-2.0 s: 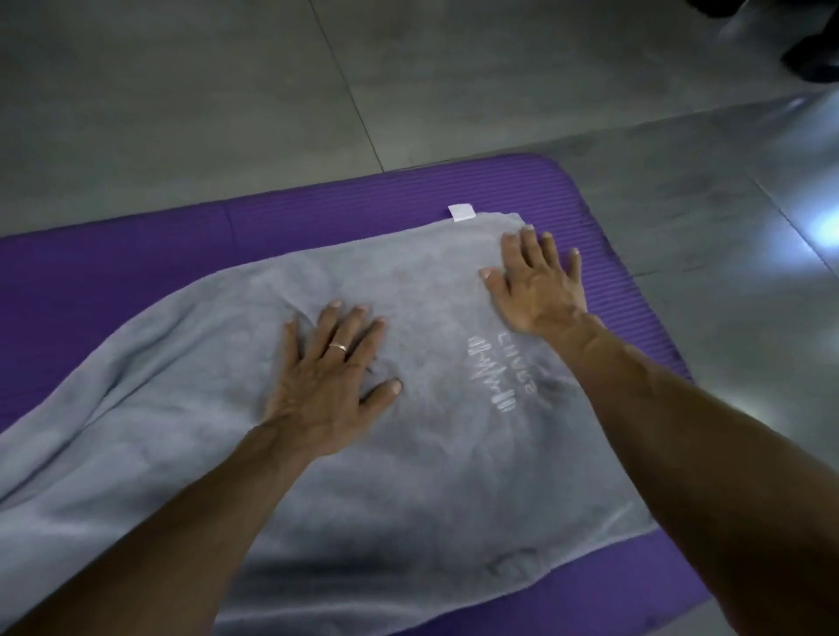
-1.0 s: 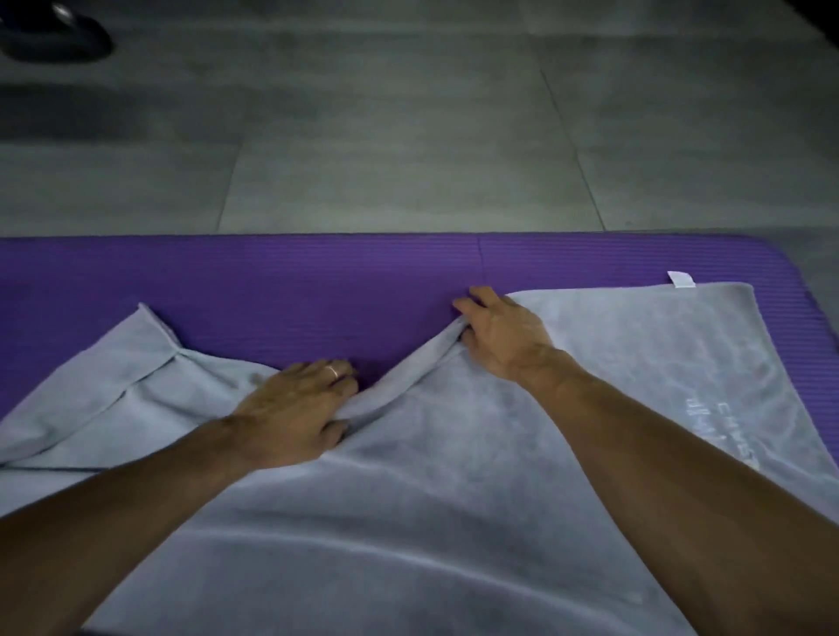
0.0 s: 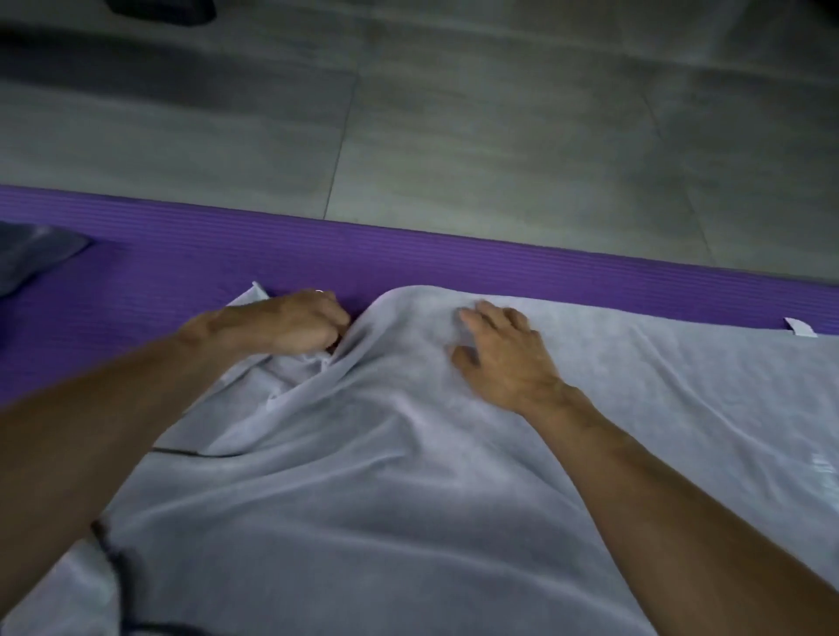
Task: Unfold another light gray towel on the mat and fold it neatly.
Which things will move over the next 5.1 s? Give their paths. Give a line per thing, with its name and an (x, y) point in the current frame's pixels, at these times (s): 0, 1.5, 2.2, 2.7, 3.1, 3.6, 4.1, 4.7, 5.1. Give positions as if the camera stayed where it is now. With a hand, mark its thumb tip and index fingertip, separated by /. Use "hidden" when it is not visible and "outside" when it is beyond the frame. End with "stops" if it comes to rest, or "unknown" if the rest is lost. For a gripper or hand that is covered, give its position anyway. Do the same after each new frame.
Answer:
light gray towel with logo: (406, 472) (380, 434) (394, 436) (372, 420) (391, 421) (401, 452) stops
left hand: (342, 345)/(337, 348) outside (71, 593)/(64, 598) outside (81, 512)/(48, 466) (173, 401)/(186, 353) (313, 359)/(304, 310) (525, 449)/(501, 384) (630, 480)/(582, 404)
right hand: (455, 346)/(464, 307) (194, 256)/(198, 244) (193, 360)/(194, 355) (163, 246)/(157, 259) (71, 446)/(39, 407) (194, 346)/(199, 309) (379, 317)/(391, 281) (582, 360)/(588, 326) (663, 413)/(650, 372)

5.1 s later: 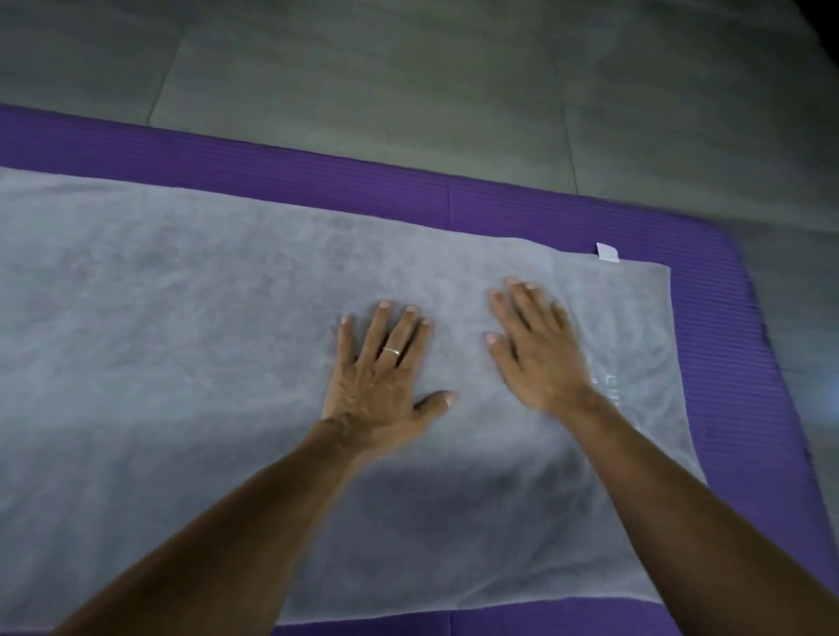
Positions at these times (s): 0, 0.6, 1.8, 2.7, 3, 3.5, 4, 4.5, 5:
light gray towel with logo: (282, 387) (282, 387) (350, 349) (389, 372) (377, 372) (383, 370) (301, 367) (202, 397) (118, 409)
left hand: (448, 395)/(420, 327) (537, 468)/(521, 406) (532, 589)/(541, 526) (694, 467)/(744, 457) (674, 456)/(700, 447) (704, 460)/(677, 472) (475, 435)/(489, 414) (66, 437)/(16, 477) outside
right hand: (492, 333)/(494, 297) (574, 434)/(582, 394) (735, 615)/(752, 587) (745, 364)/(730, 325) (694, 381)/(675, 336) (688, 380)/(672, 325) (568, 295)/(566, 286) (235, 210)/(232, 210) outside

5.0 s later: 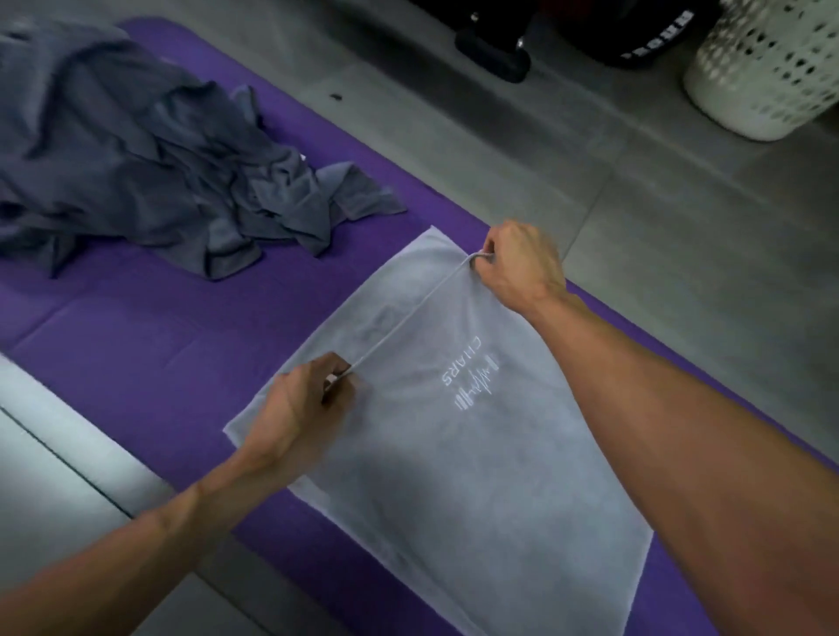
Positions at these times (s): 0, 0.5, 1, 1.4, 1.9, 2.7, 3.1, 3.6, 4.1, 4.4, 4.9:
light gray towel with logo: (452, 446) (430, 425) (435, 419) (442, 418) (433, 414) (436, 425) (436, 425) (436, 425) (461, 428) (464, 419) (446, 411)
left hand: (347, 373)/(358, 387) (287, 386)/(280, 364) (384, 354)/(380, 329) (352, 312)/(343, 315) (356, 298)/(337, 301) (437, 350)/(445, 322) (509, 389)/(491, 335) (590, 482)/(563, 427) (595, 609)/(596, 564) (568, 531)/(575, 540) (513, 452)/(514, 451)
right hand: (488, 254)/(492, 259) (422, 261)/(422, 236) (425, 237)/(442, 268) (424, 253)/(437, 258) (424, 231)/(436, 240) (480, 320)/(489, 299) (572, 358)/(587, 330) (607, 453)/(608, 415) (643, 446)/(646, 415) (672, 471)/(663, 419) (639, 415)/(632, 416)

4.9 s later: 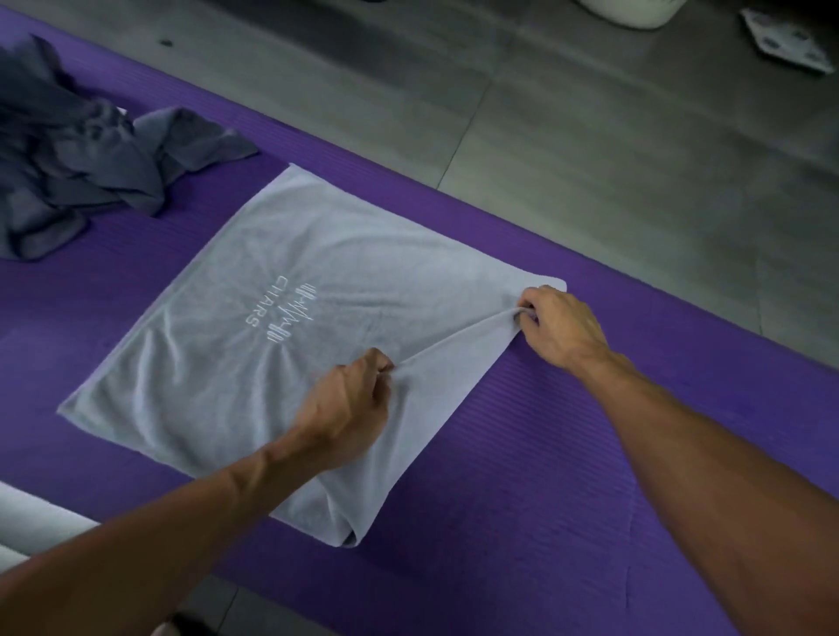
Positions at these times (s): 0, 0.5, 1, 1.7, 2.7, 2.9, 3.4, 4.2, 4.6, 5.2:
light gray towel with logo: (321, 348) (269, 334) (251, 335) (256, 323) (264, 317) (285, 312) (355, 315) (373, 343) stops
left hand: (383, 369)/(387, 369) (193, 323)/(189, 346) (109, 340)/(107, 322) (268, 342)/(228, 280) (348, 393)/(337, 343) (324, 406)/(333, 371) (282, 363)/(291, 353) (284, 305)/(285, 300) (288, 318)/(280, 315) (349, 351)/(331, 304)
right hand: (525, 311)/(521, 314) (325, 188)/(327, 192) (260, 214)/(243, 172) (259, 218)/(266, 189) (396, 227)/(401, 231) (444, 254)/(445, 253) (430, 403)/(421, 344) (456, 288)/(460, 291) (459, 290)/(457, 290) (385, 347)/(383, 308)

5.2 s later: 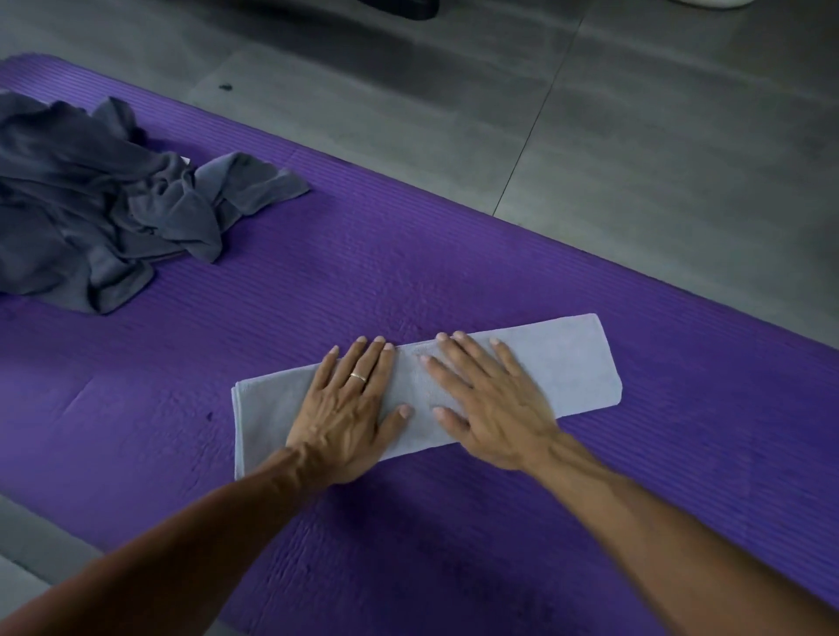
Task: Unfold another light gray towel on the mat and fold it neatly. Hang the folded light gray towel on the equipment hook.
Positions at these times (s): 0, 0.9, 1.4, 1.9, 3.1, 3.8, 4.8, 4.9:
light gray towel with logo: (426, 393) (432, 398) (438, 398) (468, 429) (509, 400) (514, 395) (503, 329) (525, 337)
left hand: (403, 404)/(385, 350) (309, 396)/(290, 382) (306, 349)/(316, 361) (401, 311)/(469, 390) (490, 489)/(518, 459) (488, 484)/(523, 438) (417, 402)/(415, 383) (423, 431)/(417, 414)
right hand: (441, 400)/(438, 353) (446, 420)/(451, 362) (274, 428)/(301, 354) (474, 417)/(461, 388) (549, 372)/(541, 339) (580, 394)/(565, 349) (531, 347)/(573, 326) (560, 359)/(603, 341)

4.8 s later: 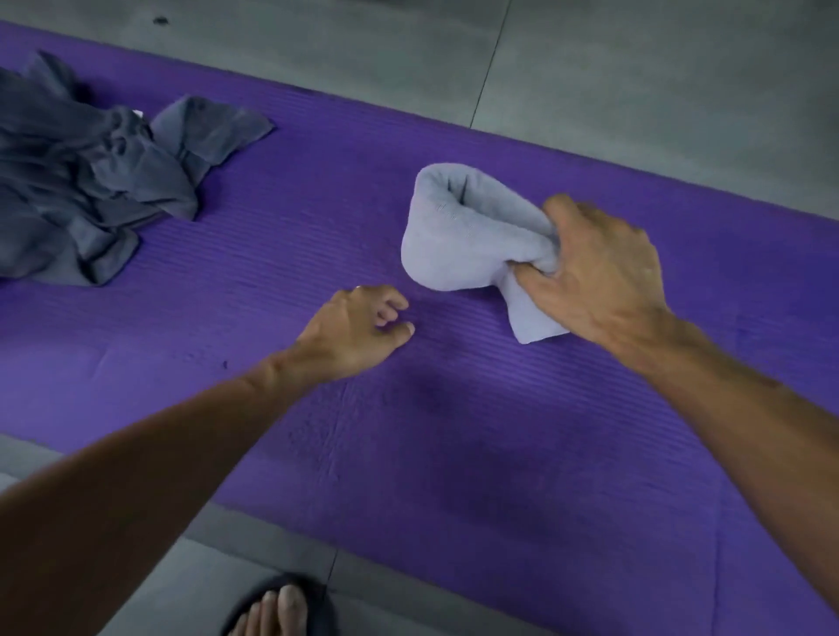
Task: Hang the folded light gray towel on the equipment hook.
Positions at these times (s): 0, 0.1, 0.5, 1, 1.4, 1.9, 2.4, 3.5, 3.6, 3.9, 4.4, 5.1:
light gray towel with logo: (485, 243) (505, 246) hidden hidden hidden hidden hidden hidden hidden hidden hidden hidden
left hand: (412, 326)/(408, 309) (420, 350)/(413, 336) unknown
right hand: (513, 256)/(553, 229) (539, 261)/(581, 238) unknown

